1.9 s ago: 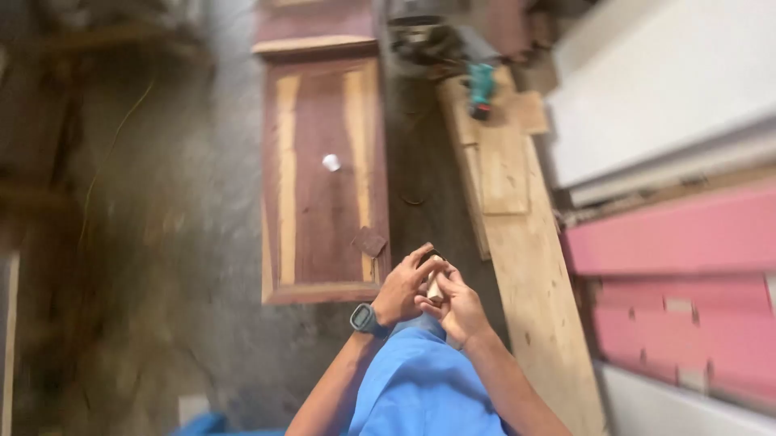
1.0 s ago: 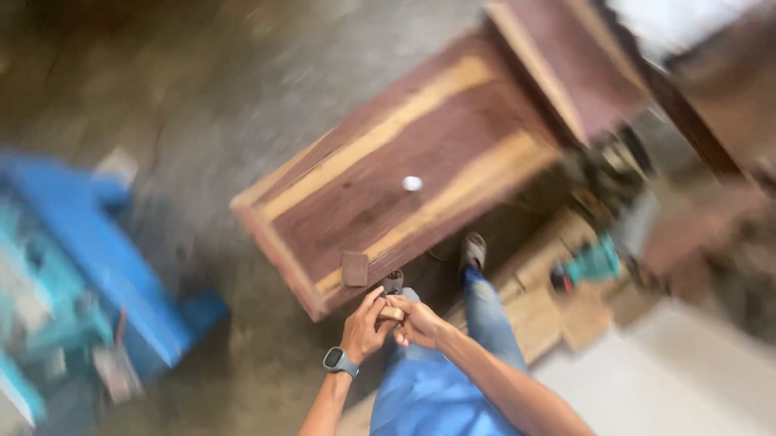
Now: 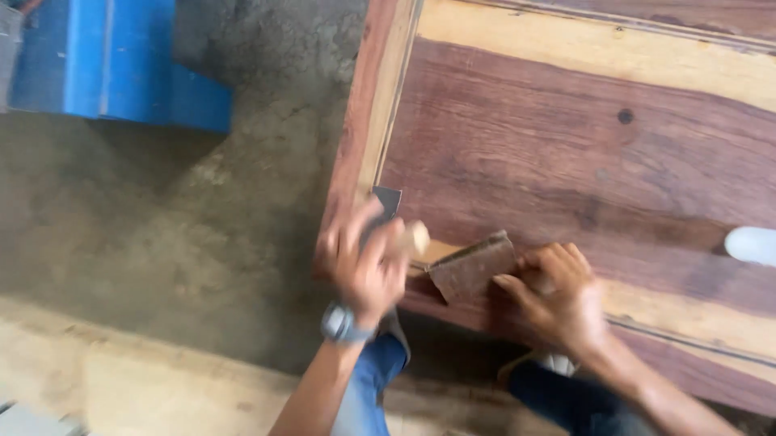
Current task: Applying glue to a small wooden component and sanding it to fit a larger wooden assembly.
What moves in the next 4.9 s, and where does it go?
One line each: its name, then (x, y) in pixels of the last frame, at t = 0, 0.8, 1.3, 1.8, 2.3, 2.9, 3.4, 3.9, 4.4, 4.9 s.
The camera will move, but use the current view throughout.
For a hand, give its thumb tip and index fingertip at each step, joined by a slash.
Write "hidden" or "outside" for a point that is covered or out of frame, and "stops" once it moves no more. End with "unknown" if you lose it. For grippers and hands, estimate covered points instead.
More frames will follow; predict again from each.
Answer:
small pale wooden block: (412, 239) (467, 206) (465, 215) (467, 218) (463, 258) (345, 241) (348, 249) (388, 302) (398, 241) (252, 330)
dark sandpaper strip: (384, 206) (377, 223) (377, 223) (377, 223) (377, 223) (381, 206) (421, 199) (428, 264) (429, 222) (293, 260)
folded pink-backed sandpaper sheet: (473, 268) (488, 244) (498, 257) (488, 242) (479, 221) (511, 215) stops
left hand: (409, 236)/(404, 227) (485, 229)/(470, 208) (486, 235)/(479, 206) (457, 227)/(479, 206) (470, 268)/(471, 243) (341, 249)/(348, 235) (321, 245)/(327, 231) (391, 310)/(400, 269) (404, 245)/(401, 236) (250, 342)/(248, 305)
right hand: (497, 282)/(517, 266) (545, 297)/(517, 285) (464, 330)/(469, 275) (479, 310)/(477, 274) (492, 273)/(495, 256) (390, 287)/(355, 255) (475, 255)/(443, 240) (513, 312)/(467, 306) (718, 244)/outside (630, 190)/(649, 185)

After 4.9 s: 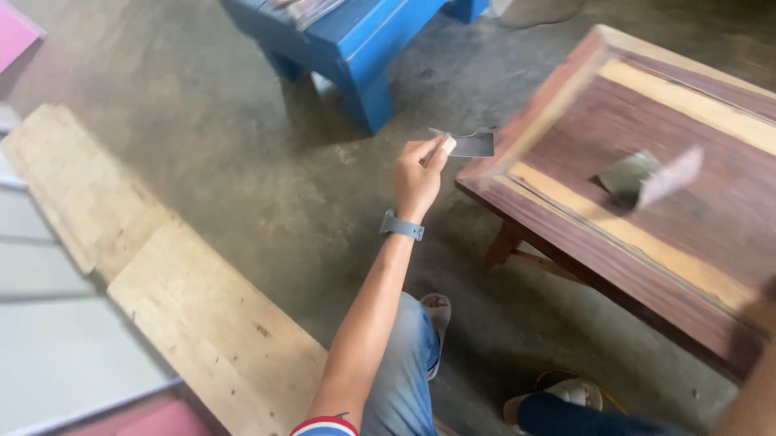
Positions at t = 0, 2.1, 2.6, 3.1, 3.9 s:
small pale wooden block: (444, 148) outside outside outside (496, 90)
dark sandpaper strip: (468, 144) hidden hidden (540, 211) (540, 211)
long brown wooden plank: hidden outside outside outside (451, 9)
left hand: (449, 144)/(446, 136) outside outside outside (529, 96)/(512, 116)

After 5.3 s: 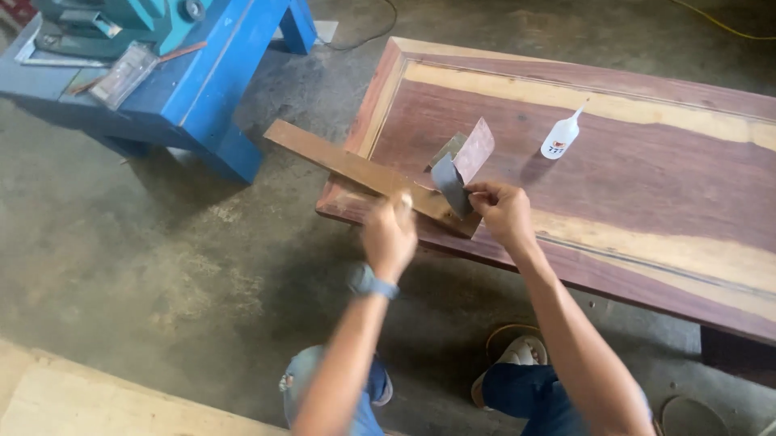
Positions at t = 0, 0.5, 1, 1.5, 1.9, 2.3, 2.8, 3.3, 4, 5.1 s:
small pale wooden block: (404, 203) (465, 210) (438, 193) (510, 185) (506, 187) (509, 195) (514, 191) (524, 198) (525, 200) (512, 181)
dark sandpaper strip: (450, 184) (503, 186) (494, 201) (523, 209) (527, 213) (527, 213) (518, 211) (520, 214) (519, 216) (513, 210)
white glue bottle: (560, 137) (560, 137) (560, 137) (560, 137) (560, 137) (560, 137) (560, 137) (560, 137) (562, 135) (587, 237)
long brown wooden plank: (371, 177) (433, 196) (473, 202) stops
left hand: (404, 205)/(406, 197) (458, 226)/(478, 198) (446, 184)/(455, 184) (524, 184)/(518, 172) (518, 197)/(513, 180) (522, 206)/(518, 189) (521, 201)/(516, 190) (527, 206)/(529, 190) (524, 208)/(526, 188) (517, 191)/(508, 176)
right hand: (469, 200)/(465, 190) (524, 201)/(524, 185) (523, 208)/(521, 201) (514, 221)/(528, 182) (516, 224)/(527, 187) (514, 219)/(524, 196) (525, 212)/(535, 183) (586, 190)/(595, 172) (544, 153)/(572, 143) (578, 237)/(586, 229)

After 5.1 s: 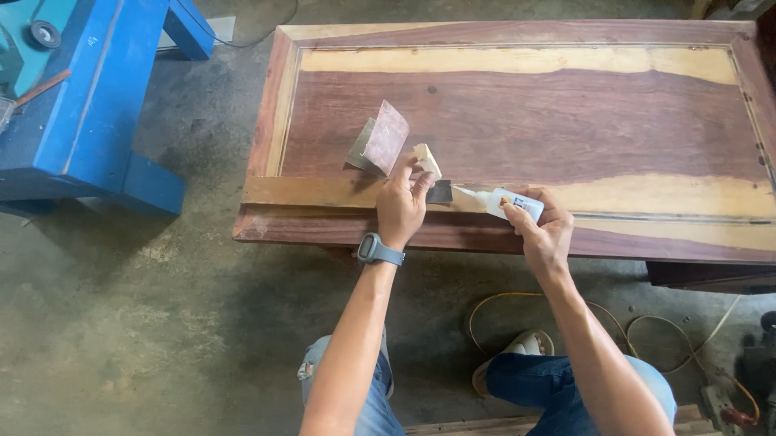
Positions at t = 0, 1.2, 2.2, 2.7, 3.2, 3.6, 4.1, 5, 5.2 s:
white glue bottle: (510, 205) (507, 206) (511, 204) (507, 208) (501, 209) (500, 211) stops
right hand: (503, 206)/(510, 195) (498, 209)/(505, 200) (499, 205)/(507, 198) (492, 209)/(505, 198) (484, 212)/(500, 196) (481, 214)/(499, 196) (479, 213)/(497, 193) (478, 220)/(495, 197) (480, 213)/(494, 191)

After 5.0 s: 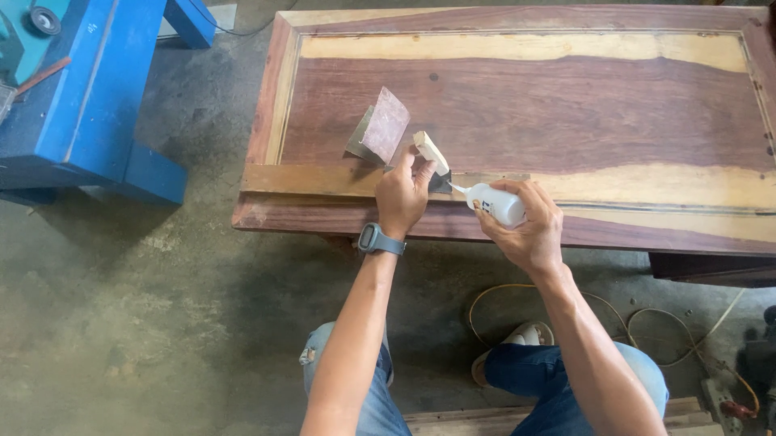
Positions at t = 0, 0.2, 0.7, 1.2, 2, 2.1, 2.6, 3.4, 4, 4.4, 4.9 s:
small pale wooden block: (430, 153) (435, 155) (434, 149) (431, 149) (429, 152) (432, 153) (437, 161) stops
white glue bottle: (495, 202) (494, 198) (495, 200) (492, 195) (514, 187) (510, 188) (534, 180) stops
left hand: (433, 163)/(421, 148) (438, 164)/(428, 151) (435, 160)/(426, 147) (436, 159)/(424, 149) (433, 162)/(422, 148) (436, 163)/(423, 149) (439, 170)/(428, 156) stops
right hand: (477, 209)/(494, 185) (479, 201)/(494, 179) (479, 204)/(494, 180) (477, 198)/(493, 176) (504, 191)/(512, 173) (496, 191)/(507, 175) (532, 179)/(534, 169) stops

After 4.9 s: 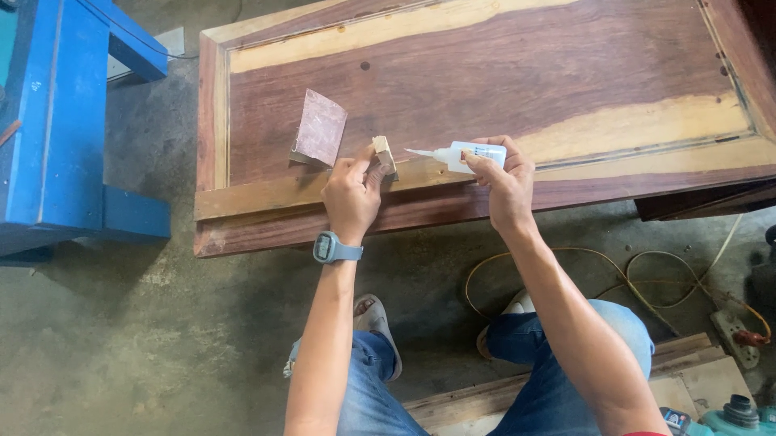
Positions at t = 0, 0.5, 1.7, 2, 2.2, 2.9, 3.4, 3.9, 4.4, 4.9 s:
white glue bottle: (473, 157) (473, 159) (471, 161) (469, 165) (458, 180) (448, 182) stops
right hand: (469, 158)/(473, 146) (470, 160)/(474, 148) (468, 162)/(472, 150) (462, 169)/(467, 158) (447, 185)/(454, 170) (436, 185)/(445, 171) (437, 184)/(447, 171) (438, 183)/(449, 171) (433, 183)/(446, 171) (441, 181)/(450, 170)

